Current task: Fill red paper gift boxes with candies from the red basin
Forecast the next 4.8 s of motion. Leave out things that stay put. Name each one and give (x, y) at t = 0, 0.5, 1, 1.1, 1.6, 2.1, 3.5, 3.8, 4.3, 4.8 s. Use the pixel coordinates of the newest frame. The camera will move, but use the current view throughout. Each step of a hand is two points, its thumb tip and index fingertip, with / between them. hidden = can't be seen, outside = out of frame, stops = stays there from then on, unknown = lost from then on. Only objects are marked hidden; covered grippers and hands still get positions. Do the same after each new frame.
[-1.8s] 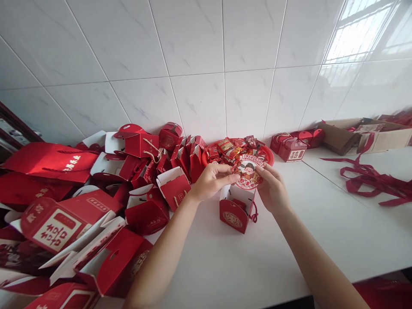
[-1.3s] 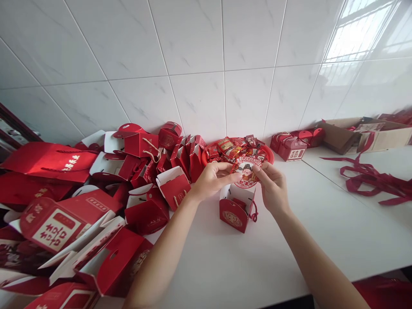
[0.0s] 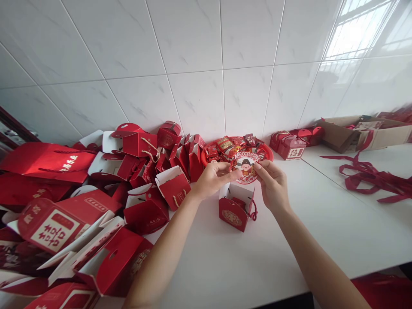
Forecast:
round red cartoon candy packet: (245, 168) (245, 169) (245, 171) (245, 171) (245, 170) (241, 175) (236, 192) (234, 194) (234, 208) (233, 208)
red gift box with round gold emblem: (236, 209) (236, 209) (236, 209) (236, 209) (236, 209) (236, 209) (233, 208) (233, 213) (234, 216) (234, 219)
left hand: (243, 174)/(245, 172) (244, 178)/(240, 182) (244, 176)/(233, 185) (244, 176)/(230, 186) (236, 184)/(235, 184) (234, 205)/(234, 192) (220, 201)/(233, 174) (218, 201)/(234, 177) (221, 203)/(237, 178) (222, 206)/(240, 181)
right hand: (255, 164)/(255, 170) (255, 164)/(257, 171) (255, 164)/(255, 168) (254, 164)/(256, 169) (253, 164)/(257, 169) (248, 170)/(249, 163) (244, 184)/(242, 186) (242, 185)/(240, 187) (240, 193)/(231, 196) (236, 214)/(240, 225)

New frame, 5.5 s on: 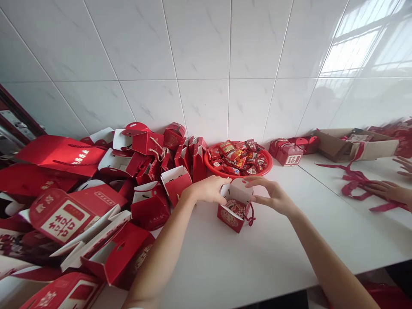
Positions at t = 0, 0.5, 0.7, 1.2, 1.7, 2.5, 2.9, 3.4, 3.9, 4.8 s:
left hand: (227, 205)/(234, 186) (235, 190)/(234, 174) (233, 191)/(236, 182) (231, 202)/(236, 192) (230, 205)/(235, 195) (237, 196)/(238, 190) (234, 207)/(238, 175) (235, 209)/(238, 197) stops
right hand: (249, 197)/(245, 187) (243, 196)/(242, 185) (243, 196)/(242, 189) (244, 195)/(239, 192) (243, 197)/(238, 194) (245, 194)/(240, 193) (250, 191)/(247, 186) (248, 191)/(245, 193) (250, 193)/(249, 192) (271, 181)/(266, 177)

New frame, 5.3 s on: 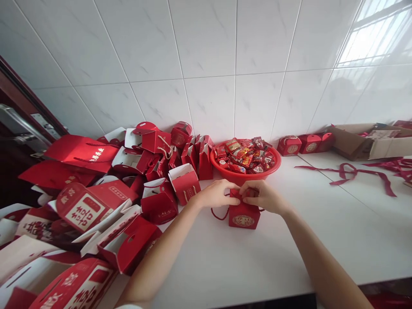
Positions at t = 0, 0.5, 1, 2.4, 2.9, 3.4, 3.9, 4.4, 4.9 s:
red gift box with round gold emblem: (244, 210) (244, 208) (237, 202) (240, 200) (239, 200) (243, 198) (245, 198) (244, 197) (244, 193)
left hand: (239, 202)/(241, 190) (231, 181)/(239, 172) (236, 177)/(244, 172) (236, 193)/(233, 191) (236, 193)/(235, 191) (242, 192)/(241, 178) (245, 197)/(241, 184) (243, 198)/(242, 182) (240, 175)/(242, 172)
right hand: (243, 200)/(241, 197) (244, 191)/(242, 188) (233, 179)/(234, 172) (237, 179)/(237, 173) (235, 180)/(235, 174) (243, 172)/(243, 169) (251, 168)/(248, 166) (249, 170)/(245, 169) (260, 155)/(246, 151)

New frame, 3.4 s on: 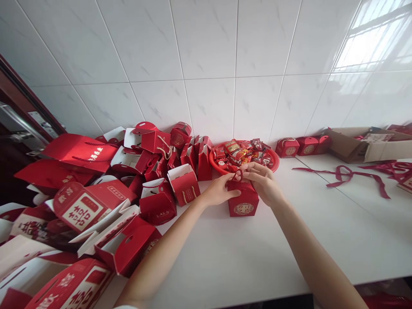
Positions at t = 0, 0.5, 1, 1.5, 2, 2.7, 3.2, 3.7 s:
red gift box with round gold emblem: (243, 199) (244, 198) (243, 197) (243, 193) (239, 191) (238, 193) (240, 189) (242, 178)
left hand: (241, 192)/(240, 179) (244, 198)/(240, 185) (243, 199)/(241, 183) (239, 176)/(242, 173) (237, 176)/(237, 171) (231, 170)/(238, 174) (233, 168)/(238, 170) (222, 165)/(223, 162)
right hand: (243, 173)/(242, 170) (251, 169)/(248, 167) (248, 171)/(244, 170) (260, 157)/(246, 152) (253, 149)/(235, 142) (259, 140)/(239, 139) (258, 144)/(239, 136) (275, 136)/(259, 131)

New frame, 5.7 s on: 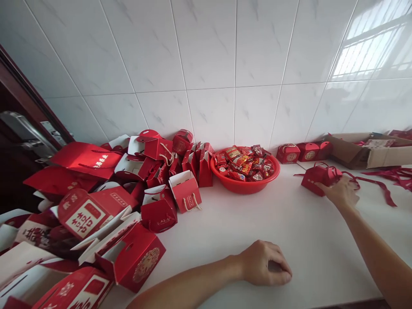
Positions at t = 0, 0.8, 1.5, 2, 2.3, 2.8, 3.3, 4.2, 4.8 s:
red double-happiness gift box with gold cord: (185, 191) (185, 191) (194, 194) (228, 204) (235, 203) (239, 212) (234, 210) stops
left hand: (290, 280)/(292, 281) (291, 282)/(291, 281) (277, 266)/(263, 270) (295, 307)/(270, 297) outside (229, 190)/(233, 194) (213, 201)/(225, 190) (213, 204)/(222, 198) (215, 202)/(222, 196)
right hand: (311, 177)/(331, 168) (244, 186)/(238, 183) (201, 189)/(199, 189) (231, 204)/(228, 213) (216, 208)/(219, 213) (243, 190)/(239, 192) (251, 203)/(251, 199) (249, 201)/(250, 199) (249, 200)/(249, 198)

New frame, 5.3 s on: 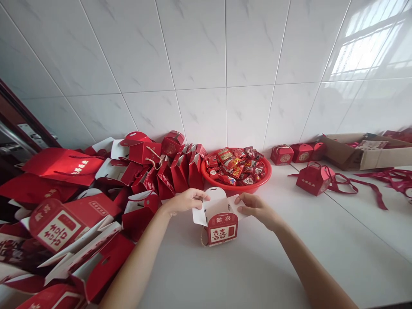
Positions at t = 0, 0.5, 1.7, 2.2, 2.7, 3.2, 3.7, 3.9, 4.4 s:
orange and red candy packets: hidden hidden (242, 176) (248, 182) (251, 191) (272, 177) (262, 181) (259, 182) (251, 194)
red and white candy packet: hidden hidden hidden hidden hidden hidden (234, 173) (242, 176) (252, 185)
left hand: (202, 207)/(210, 201) (211, 188)/(212, 186) (240, 174)/(237, 162) (246, 182)/(245, 177) (253, 180)/(250, 177) (243, 185)/(246, 175) (233, 166)/(238, 165) (238, 169)/(241, 169) (251, 187)/(252, 178)
right hand: (236, 208)/(238, 205) (241, 195)/(235, 191) (253, 184)/(249, 187) (254, 184)/(250, 181) (257, 184)/(250, 178) (271, 178)/(270, 176) (261, 183)/(262, 174) (258, 183)/(259, 169) (255, 186)/(253, 191)

